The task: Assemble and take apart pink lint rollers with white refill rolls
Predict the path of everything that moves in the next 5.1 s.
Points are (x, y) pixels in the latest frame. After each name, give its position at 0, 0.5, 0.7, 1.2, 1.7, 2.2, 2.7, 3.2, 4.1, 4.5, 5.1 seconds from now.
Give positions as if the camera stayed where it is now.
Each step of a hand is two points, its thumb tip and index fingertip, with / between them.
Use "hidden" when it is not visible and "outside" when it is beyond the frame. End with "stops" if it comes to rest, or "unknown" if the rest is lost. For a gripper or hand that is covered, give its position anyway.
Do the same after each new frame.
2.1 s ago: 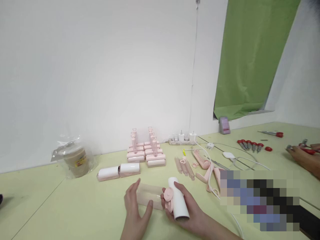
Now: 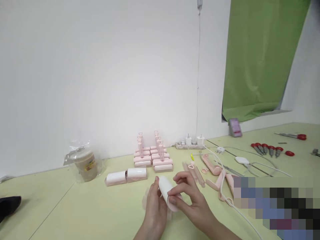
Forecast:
white refill roll: (168, 193) (169, 193) (167, 190) (141, 177) (142, 179) (152, 181) (156, 183) (161, 188) outside outside (171, 200)
pink roller frame: (210, 165) (210, 165) (210, 165) (202, 156) (196, 149) (162, 178) (166, 180) (168, 184) outside outside (179, 198)
round pink end cap: (173, 203) (167, 213) (165, 205) (142, 194) (145, 194) (161, 195) (166, 200) (168, 206) hidden hidden hidden
left hand: (159, 175)/(165, 185) (160, 174)/(168, 176) (160, 171)/(167, 176) (141, 163)/(145, 162) (143, 161)/(146, 162) (146, 163)/(146, 162) (154, 167)/(146, 162) (164, 170)/(150, 160) outside unknown
right hand: (170, 197)/(169, 198) (161, 224)/(157, 207) (177, 195)/(172, 179) (192, 158)/(192, 154) (194, 152)/(194, 148) (160, 166)/(152, 166) (165, 172)/(157, 167) (167, 172)/(161, 164) outside outside (177, 192)/(172, 179)

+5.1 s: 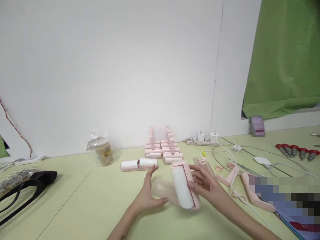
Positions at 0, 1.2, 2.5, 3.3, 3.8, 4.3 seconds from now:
white refill roll: (182, 187) (180, 211) stops
translucent pink roller cover: (165, 190) (179, 215) (179, 215) (179, 215) (183, 218) (182, 216)
pink roller frame: (190, 183) (179, 202) (179, 202) (179, 202) (185, 204) (182, 200)
translucent pink handle: (197, 162) (197, 162) (197, 162) (185, 178) (177, 189) (178, 190)
pink heart-shaped hanging loop: (202, 162) (202, 162) (202, 162) (196, 152) (178, 172) (177, 174)
left hand: (167, 198)/(157, 169) (171, 210)/(166, 184) (174, 224)/(169, 195) (185, 188)/(187, 191) (186, 188)/(181, 196) (182, 192)/(184, 185)
right hand: (188, 181)/(182, 170) (187, 158)/(187, 154) (188, 180)/(183, 172) (194, 148)/(187, 153) (174, 177)/(172, 177) (173, 179)/(173, 182)

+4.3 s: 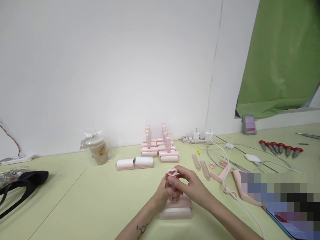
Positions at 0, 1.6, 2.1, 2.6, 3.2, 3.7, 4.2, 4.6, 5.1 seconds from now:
white refill roll: (177, 211) hidden hidden hidden (178, 227) (171, 217) (149, 155) (146, 162) (149, 160)
white refill roll: (144, 161) (144, 161) (144, 161) (144, 161) (144, 161) (144, 161) (144, 162) (141, 178) (139, 177)
white refill roll: (125, 163) (125, 163) (125, 163) (125, 163) (125, 163) (124, 164) (123, 166) (116, 179) (121, 178)
translucent pink roller cover: (177, 215) hidden hidden hidden (177, 231) (170, 220) (149, 159) (146, 164) (149, 162)
translucent pink roller cover: (144, 166) (144, 166) (144, 166) (144, 166) (144, 166) (144, 166) (144, 167) (141, 186) (138, 185)
translucent pink roller cover: (125, 168) (125, 168) (125, 168) (125, 168) (125, 168) (122, 174) (119, 180) (116, 186) (120, 185)
pink roller frame: (178, 203) hidden hidden hidden (180, 219) (173, 208) (151, 149) (146, 157) (149, 155)
translucent pink handle: (174, 188) hidden hidden hidden (176, 197) (175, 194) (159, 140) (147, 149) (148, 147)
pink heart-shaped hanging loop: (173, 173) hidden hidden (172, 177) (175, 180) (175, 177) (167, 128) (147, 140) (148, 138)

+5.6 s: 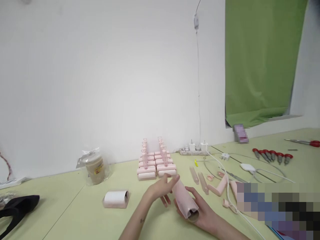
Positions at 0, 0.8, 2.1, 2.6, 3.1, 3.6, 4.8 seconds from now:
white refill roll: (185, 199) (194, 197) (179, 229) (166, 185) (175, 185) (167, 193) (163, 187)
translucent pink roller cover: (182, 201) (162, 199) (161, 201) stops
pink roller frame: (222, 185) (222, 185) (222, 185) (222, 185) (222, 185) (222, 185) (202, 167)
round pink end cap: hidden (175, 190) (175, 190) (180, 182) (181, 187) (170, 205) (166, 201)
round pink end cap: hidden (149, 200) (170, 204) hidden hidden hidden hidden
left hand: (177, 175)/(173, 176) (157, 200)/(149, 189) (174, 218)/(170, 204) (159, 180)/(162, 180) (170, 181)/(174, 181) (163, 175)/(168, 180) (158, 170)/(163, 174)
right hand: (182, 185)/(176, 195) (188, 185)/(184, 186) (181, 190)/(174, 184) (182, 187)/(179, 180) (186, 194)/(180, 188) (189, 184)/(181, 180) (202, 153)/(200, 158)

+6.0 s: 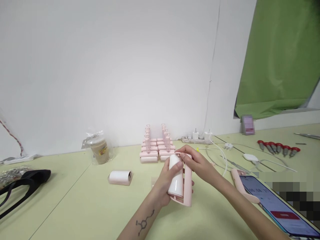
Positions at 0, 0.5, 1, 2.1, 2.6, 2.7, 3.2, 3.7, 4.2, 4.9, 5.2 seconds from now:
white refill roll: (176, 176) (183, 222) (177, 222) (171, 195) (182, 208) stops
translucent pink roller cover: (154, 182) (154, 182) (154, 182) (170, 199) (181, 213) stops
pink roller frame: (187, 181) (194, 229) (190, 224) (168, 188) (182, 200) stops
translucent pink handle: (196, 160) (196, 160) (196, 160) (196, 160) (191, 159) (190, 158) (183, 184) (179, 185) (180, 191) (179, 188) (180, 182)
pink heart-shaped hanging loop: (211, 165) (211, 165) (211, 165) (211, 165) (211, 165) (211, 165) (211, 165) (211, 165) (211, 165) (211, 165) (207, 159)
left hand: (182, 162)/(182, 159) outside/(192, 211) outside/(186, 214) (162, 202)/(159, 183) (169, 216)/(167, 193) (170, 218)/(168, 193) (171, 217)/(168, 194) (171, 216)/(169, 194) (170, 215)/(167, 193) (183, 207)/(166, 165) (191, 182)/(191, 176)
right hand: (181, 154)/(177, 156) (204, 226)/(197, 220) outside/(192, 221) (174, 189)/(166, 185) (186, 156)/(186, 151) (184, 155)/(184, 152) (181, 182)/(182, 181) (178, 187)/(178, 187) (178, 190)/(174, 186) (176, 196)/(170, 179) (197, 153)/(196, 151)

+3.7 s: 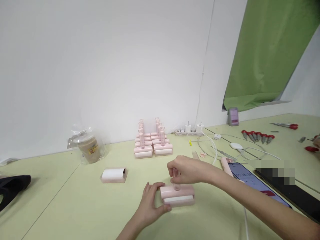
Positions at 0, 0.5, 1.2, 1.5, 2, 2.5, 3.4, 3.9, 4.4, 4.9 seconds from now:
white refill roll: (178, 199) (178, 199) (178, 199) (178, 199) (178, 199) (183, 202) (183, 201) (181, 201) (181, 202) (162, 175)
translucent pink roller cover: (178, 203) (178, 203) (178, 203) (178, 203) (178, 203) (182, 206) (183, 205) (180, 205) (180, 206) (162, 179)
pink roller frame: (177, 191) (177, 191) (177, 191) (177, 191) (177, 191) (186, 192) (186, 193) (185, 194) (184, 195) (161, 167)
translucent pink handle: (177, 179) (178, 184) (178, 183) (177, 176) (178, 177) (178, 177) (179, 180) (171, 171) (165, 164) (159, 157)
pink heart-shaped hanging loop: (202, 155) (202, 155) (202, 155) (200, 150) (195, 141) (185, 160) (178, 165) (178, 163) (178, 165) (156, 140)
left hand: (169, 208)/(165, 187) (168, 207)/(163, 186) (181, 199)/(162, 159) (188, 174)/(187, 169) (184, 179)/(187, 181) (184, 179)/(187, 183) (185, 180)/(183, 182) (185, 181)/(185, 176) (185, 185)/(184, 180) (122, 171)/(101, 166)
right hand: (176, 180)/(176, 181) (176, 183)/(172, 180) (174, 190)/(168, 173) (192, 145)/(190, 143) (193, 141)/(191, 140) (179, 167)/(176, 164) (174, 170)/(174, 170) (172, 165)/(166, 176) (174, 168)/(167, 172) (153, 146)/(153, 146)

